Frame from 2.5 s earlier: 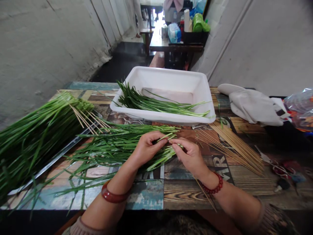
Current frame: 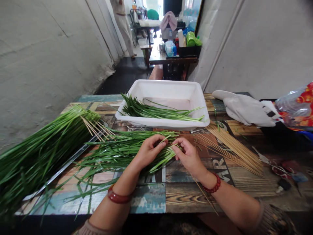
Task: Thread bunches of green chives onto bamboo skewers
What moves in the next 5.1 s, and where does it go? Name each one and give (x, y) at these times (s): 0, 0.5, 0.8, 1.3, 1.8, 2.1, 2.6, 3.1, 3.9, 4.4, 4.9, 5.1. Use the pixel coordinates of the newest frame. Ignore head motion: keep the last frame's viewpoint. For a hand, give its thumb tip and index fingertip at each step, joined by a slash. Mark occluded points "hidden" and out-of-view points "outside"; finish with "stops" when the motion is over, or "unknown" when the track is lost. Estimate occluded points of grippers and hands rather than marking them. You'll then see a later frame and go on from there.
bamboo skewer: (195, 180) (194, 181) (194, 181) (194, 180) (197, 182) (197, 184) (200, 184) (194, 178) (196, 180) stops
small bunch of green chives: (158, 162) (158, 164) (159, 163) (159, 164) (158, 163) (149, 165) (158, 165) (159, 163) (160, 163) stops
left hand: (168, 143)/(168, 144) (168, 142)/(171, 146) (169, 145)/(171, 149) (169, 147)/(170, 153) (168, 143)/(169, 146) (157, 129)/(161, 130) (169, 143)/(170, 142) (169, 143)/(170, 144) (170, 144)/(171, 144) (170, 144)/(172, 146) (170, 145)/(171, 149) (171, 147)/(172, 152)

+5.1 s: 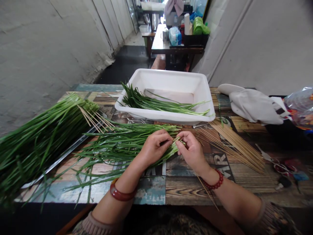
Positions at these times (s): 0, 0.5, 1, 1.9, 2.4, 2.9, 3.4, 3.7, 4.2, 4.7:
bamboo skewer: (198, 176) (194, 168) (196, 171) (193, 184) (195, 202) (177, 225) (195, 196) (200, 187) (199, 184) (199, 182)
small bunch of green chives: (161, 159) (156, 154) (150, 161) (131, 193) (137, 196) (143, 184) (153, 168) (155, 167) (156, 166) (159, 164)
left hand: (173, 141)/(173, 146) (167, 137)/(169, 141) (164, 142)/(163, 146) (161, 166)/(161, 168) (170, 174)/(165, 176) (168, 171)/(169, 152) (160, 171)/(163, 155) (163, 160)/(164, 149) (163, 143)/(166, 140) (168, 140)/(168, 140)
right hand: (176, 141)/(177, 137) (179, 138)/(175, 134) (176, 146)/(175, 152) (165, 159)/(167, 167) (169, 170)/(171, 172) (164, 178)/(163, 166) (171, 158)/(172, 155) (173, 152)/(175, 153) (177, 150)/(179, 152) (179, 145)/(180, 147)

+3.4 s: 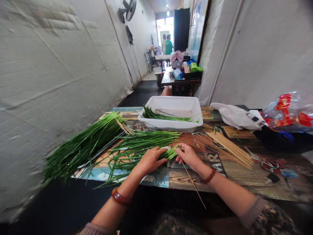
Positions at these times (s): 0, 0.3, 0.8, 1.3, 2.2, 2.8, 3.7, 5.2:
bamboo skewer: (191, 178) (195, 172) (193, 169) (194, 167) (193, 164) (194, 159) stops
small bunch of green chives: (160, 157) (162, 157) (163, 156) (165, 155) (168, 152) stops
left hand: (166, 160)/(168, 150) (168, 152)/(169, 146) (168, 143)/(171, 141) (173, 141)/(173, 142) (177, 135)/(178, 138) stops
right hand: (173, 149)/(174, 149) (175, 146)/(177, 149) (177, 145)/(180, 147) (179, 142)/(180, 144) (181, 140)/(178, 138) (181, 140)/(178, 138) (181, 140)/(178, 138) (181, 140)/(181, 136)

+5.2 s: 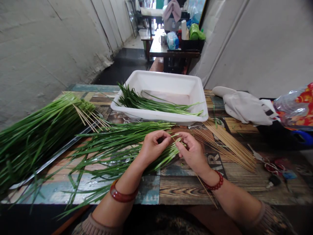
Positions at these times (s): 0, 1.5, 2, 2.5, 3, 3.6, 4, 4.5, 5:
left hand: (170, 138)/(171, 142) (170, 138)/(171, 140) (171, 139)/(172, 141) (170, 138)/(171, 141) (172, 141)/(174, 146) (173, 144)/(175, 146) (162, 132)/(165, 131) (159, 131)/(158, 133) (163, 134)/(167, 134)

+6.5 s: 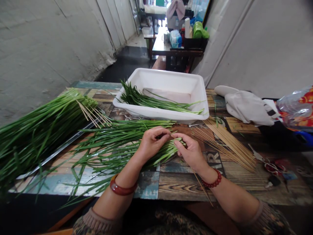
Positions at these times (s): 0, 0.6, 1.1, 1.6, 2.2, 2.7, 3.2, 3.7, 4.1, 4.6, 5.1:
left hand: (170, 135)/(172, 136) (171, 136)/(173, 137) (170, 136)/(171, 138) (169, 137)/(171, 139) (165, 136)/(171, 138) (155, 127)/(155, 129) (162, 130)/(164, 130) (162, 129)/(164, 130) (166, 131)/(168, 132) (169, 134)/(171, 135) (169, 134)/(172, 136)
right hand: (174, 141)/(171, 137) (175, 141)/(171, 137) (175, 141)/(175, 128) (175, 141)/(175, 131) (175, 140)/(176, 138) (174, 140)/(175, 138) (174, 140)/(172, 135) stops

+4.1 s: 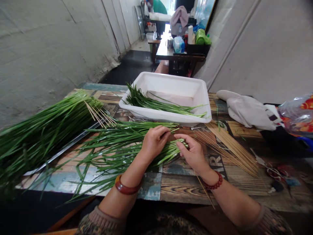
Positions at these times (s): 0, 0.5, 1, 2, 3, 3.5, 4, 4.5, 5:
left hand: (169, 133)/(171, 134) (172, 136)/(175, 137) (173, 136)/(175, 138) (173, 136)/(175, 138) (172, 137)/(174, 139) (172, 138)/(174, 140) (170, 135)/(170, 138) (164, 134)/(164, 133) (164, 133)/(166, 134)
right hand: (177, 142)/(175, 137) (178, 142)/(175, 137) (178, 142)/(175, 138) (178, 143)/(175, 138) (178, 142)/(180, 128) (178, 142)/(180, 133) (178, 141)/(179, 136) (178, 140)/(177, 138) (177, 143)/(175, 137)

